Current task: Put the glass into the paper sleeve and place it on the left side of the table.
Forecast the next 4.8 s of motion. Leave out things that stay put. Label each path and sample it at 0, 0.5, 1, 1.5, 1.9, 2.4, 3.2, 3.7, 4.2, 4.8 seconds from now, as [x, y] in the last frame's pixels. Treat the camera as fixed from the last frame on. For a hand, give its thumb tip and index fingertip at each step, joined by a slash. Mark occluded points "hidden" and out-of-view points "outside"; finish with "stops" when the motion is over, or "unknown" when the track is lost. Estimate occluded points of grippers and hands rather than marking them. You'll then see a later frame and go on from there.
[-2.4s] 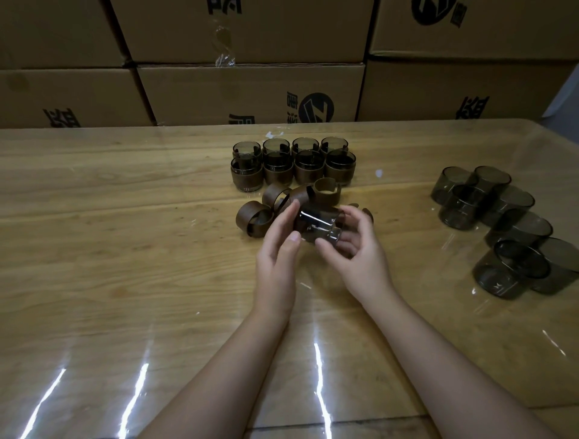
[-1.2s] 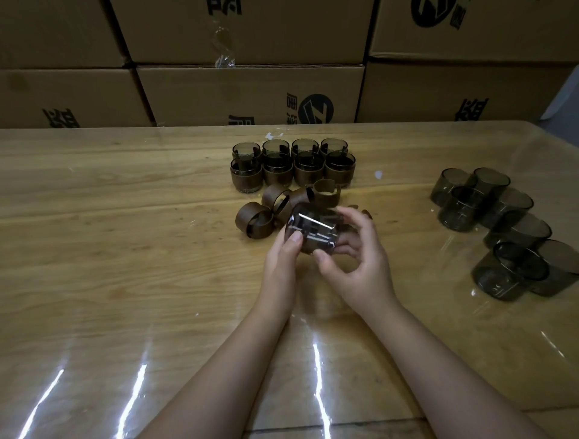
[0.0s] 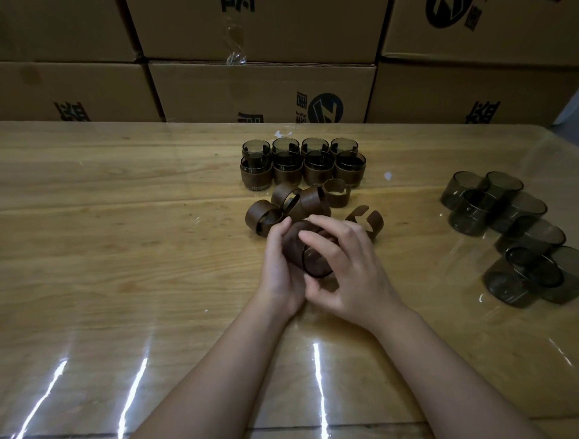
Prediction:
smoky glass cup: [308, 249] [333, 247] [328, 251] [320, 246] [343, 247] [344, 250] [327, 242] [320, 235] [328, 237] [330, 240]
brown paper sleeve: [365, 222] [365, 222] [365, 222] [365, 222] [365, 222] [365, 222] [364, 226] [351, 230] [356, 232] [345, 241]
left hand: [293, 215]/[328, 220] [320, 227]/[328, 228] [324, 231]/[326, 223] [298, 221]/[328, 228] [338, 236]/[340, 226] [354, 251]/[348, 213] [353, 256]/[326, 209] [341, 251]/[319, 209] [344, 243]/[325, 209] [337, 238]/[328, 215]
right hand: [306, 271]/[304, 227] [327, 241]/[328, 221] [330, 231]/[323, 226] [307, 265]/[309, 230] [344, 228]/[334, 217] [352, 219]/[322, 217] [368, 231]/[376, 213] [367, 212]/[345, 216] [369, 222]/[347, 212] [352, 230]/[337, 208]

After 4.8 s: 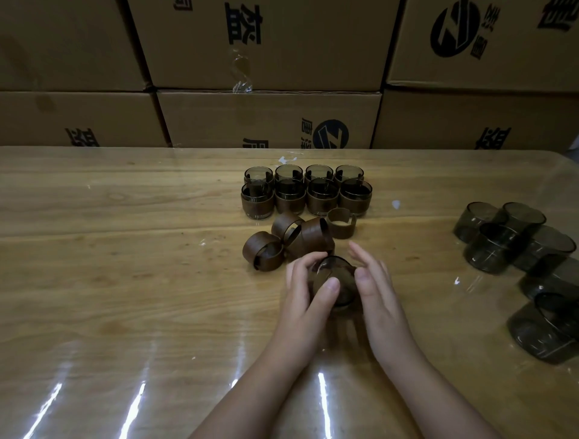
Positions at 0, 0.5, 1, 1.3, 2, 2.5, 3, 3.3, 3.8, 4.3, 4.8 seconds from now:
smoky glass cup: [333, 282] [336, 282] [335, 283] [334, 282] [333, 266] [334, 265] [335, 268] [333, 266] [328, 297] [341, 264] [335, 267]
brown paper sleeve: [348, 288] [341, 286] [340, 286] [338, 286] [335, 270] [335, 268] [335, 272] [332, 272] [326, 291] [341, 267] [335, 271]
left hand: [339, 282]/[331, 252] [324, 275]/[328, 253] [323, 275]/[328, 253] [327, 272]/[333, 253] [313, 260]/[332, 256] [309, 257]/[326, 247] [312, 261]/[332, 248] [310, 257]/[323, 246] [310, 264]/[312, 246] [332, 267]/[323, 244] [314, 263]/[323, 242]
right hand: [357, 273]/[341, 245] [359, 269]/[328, 260] [368, 270]/[332, 273] [354, 265]/[329, 268] [351, 257]/[326, 243] [356, 255]/[333, 235] [362, 262]/[333, 234] [353, 258]/[331, 235] [314, 294]/[309, 254] [357, 250]/[343, 235] [332, 268]/[340, 234]

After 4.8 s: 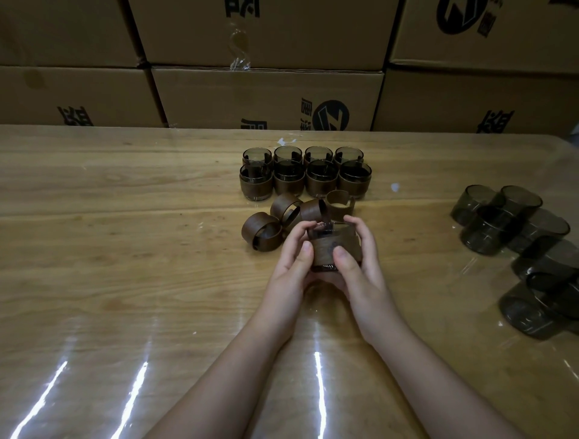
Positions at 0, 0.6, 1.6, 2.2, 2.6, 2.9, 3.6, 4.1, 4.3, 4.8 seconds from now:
smoky glass cup: [333, 246] [334, 250] [341, 243] [338, 241] [323, 245] [314, 245] [237, 195] [251, 197] stops
brown paper sleeve: [333, 249] [334, 251] [341, 243] [338, 242] [322, 254] [314, 256] [239, 204] [251, 206] stops
left hand: [313, 242]/[321, 222] [311, 244]/[316, 228] [328, 255]/[322, 224] [327, 250]/[319, 225] [331, 255]/[312, 221] [339, 267]/[299, 226] [256, 195]/[223, 183] [272, 201]/[235, 189] [273, 195]/[235, 187] [272, 195]/[238, 188]
right hand: [330, 247]/[339, 214] [333, 248]/[339, 219] [341, 235]/[339, 221] [331, 241]/[335, 222] [313, 270]/[340, 209] [315, 271]/[332, 213] [332, 251]/[338, 225] stops

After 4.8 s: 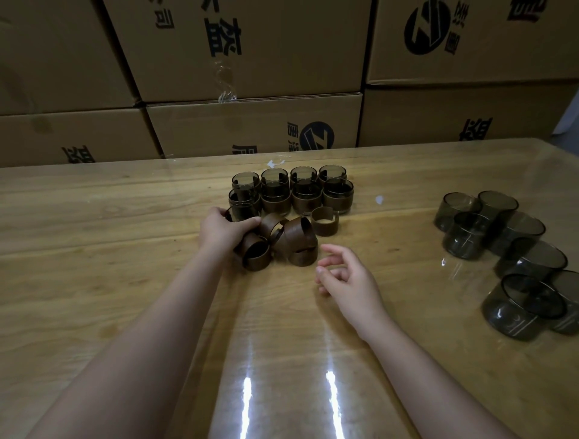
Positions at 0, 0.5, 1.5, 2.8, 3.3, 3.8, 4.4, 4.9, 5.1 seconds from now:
smoky glass cup: [522, 306] [522, 306] [522, 306] [522, 306] [522, 306] [529, 311] [406, 272] [315, 286] [295, 278]
brown paper sleeve: [253, 250] [253, 250] hidden [275, 267] [296, 273] [298, 273] [300, 273] hidden hidden
brown paper sleeve: [299, 234] [299, 234] [318, 227] [320, 262] [322, 262] [322, 262] [322, 262] hidden hidden
left hand: [259, 216]/[228, 212] [273, 188]/[252, 176] [334, 236]/[325, 217] [282, 273]/[268, 239] [290, 291]/[287, 277] [293, 292]/[290, 283] [299, 291]/[293, 278] [324, 312]/[305, 248] [314, 302]/[278, 254]
right hand: [316, 267]/[319, 243] [315, 265]/[319, 245] [325, 258]/[327, 249] [343, 256]/[336, 248] [413, 254]/[424, 239] [440, 269]/[448, 293] [413, 230]/[397, 233] [375, 242]/[353, 243] [366, 247]/[344, 239]

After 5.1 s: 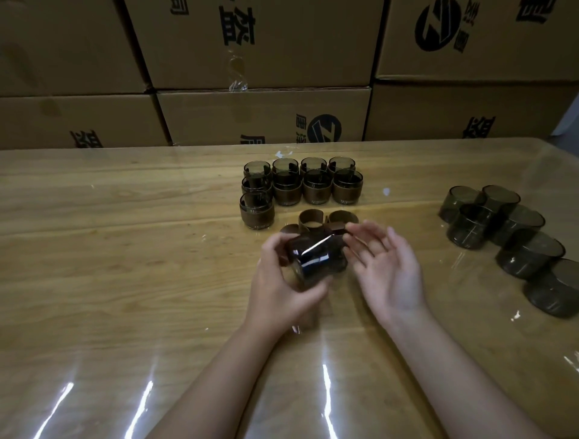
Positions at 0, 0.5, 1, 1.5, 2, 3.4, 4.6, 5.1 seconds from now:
smoky glass cup: [316, 256] [289, 233] [299, 236] [306, 244] [293, 233] [322, 248] [329, 251] [351, 232]
left hand: [331, 281]/[299, 235] [301, 252]/[280, 223] [316, 261]/[285, 217] [325, 266]/[295, 220] [310, 254]/[273, 214] [330, 274]/[305, 220] [325, 271]/[299, 213] [329, 276]/[311, 221]
right hand: [381, 230]/[360, 223] [321, 260]/[325, 223] [318, 263]/[320, 227] [340, 247]/[333, 219] [336, 253]/[320, 228] [344, 250]/[342, 215] [326, 263]/[344, 221] [345, 248]/[371, 215]

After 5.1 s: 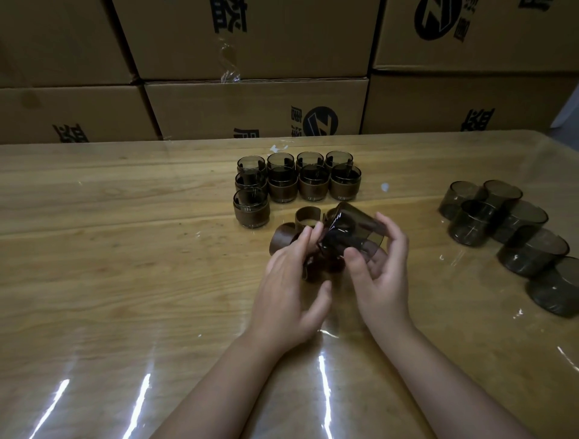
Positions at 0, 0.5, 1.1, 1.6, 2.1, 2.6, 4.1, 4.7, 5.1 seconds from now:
smoky glass cup: [353, 234] [317, 277] [319, 285] [318, 284] [315, 283] [316, 276] [295, 259] [323, 266] [288, 245]
left hand: [329, 278]/[310, 222] [316, 265]/[313, 238] [307, 256]/[328, 262] [311, 261]/[326, 264] [318, 266]/[314, 255] [318, 264]/[323, 240] [311, 265]/[277, 229] [343, 290]/[309, 230] [284, 238]/[309, 235]
right hand: [346, 250]/[373, 214] [321, 267]/[312, 250] [302, 287]/[319, 235] [306, 291]/[315, 249] [329, 260]/[309, 255] [332, 257]/[318, 242] [334, 256]/[329, 234] [350, 251]/[340, 225] [323, 265]/[316, 239]

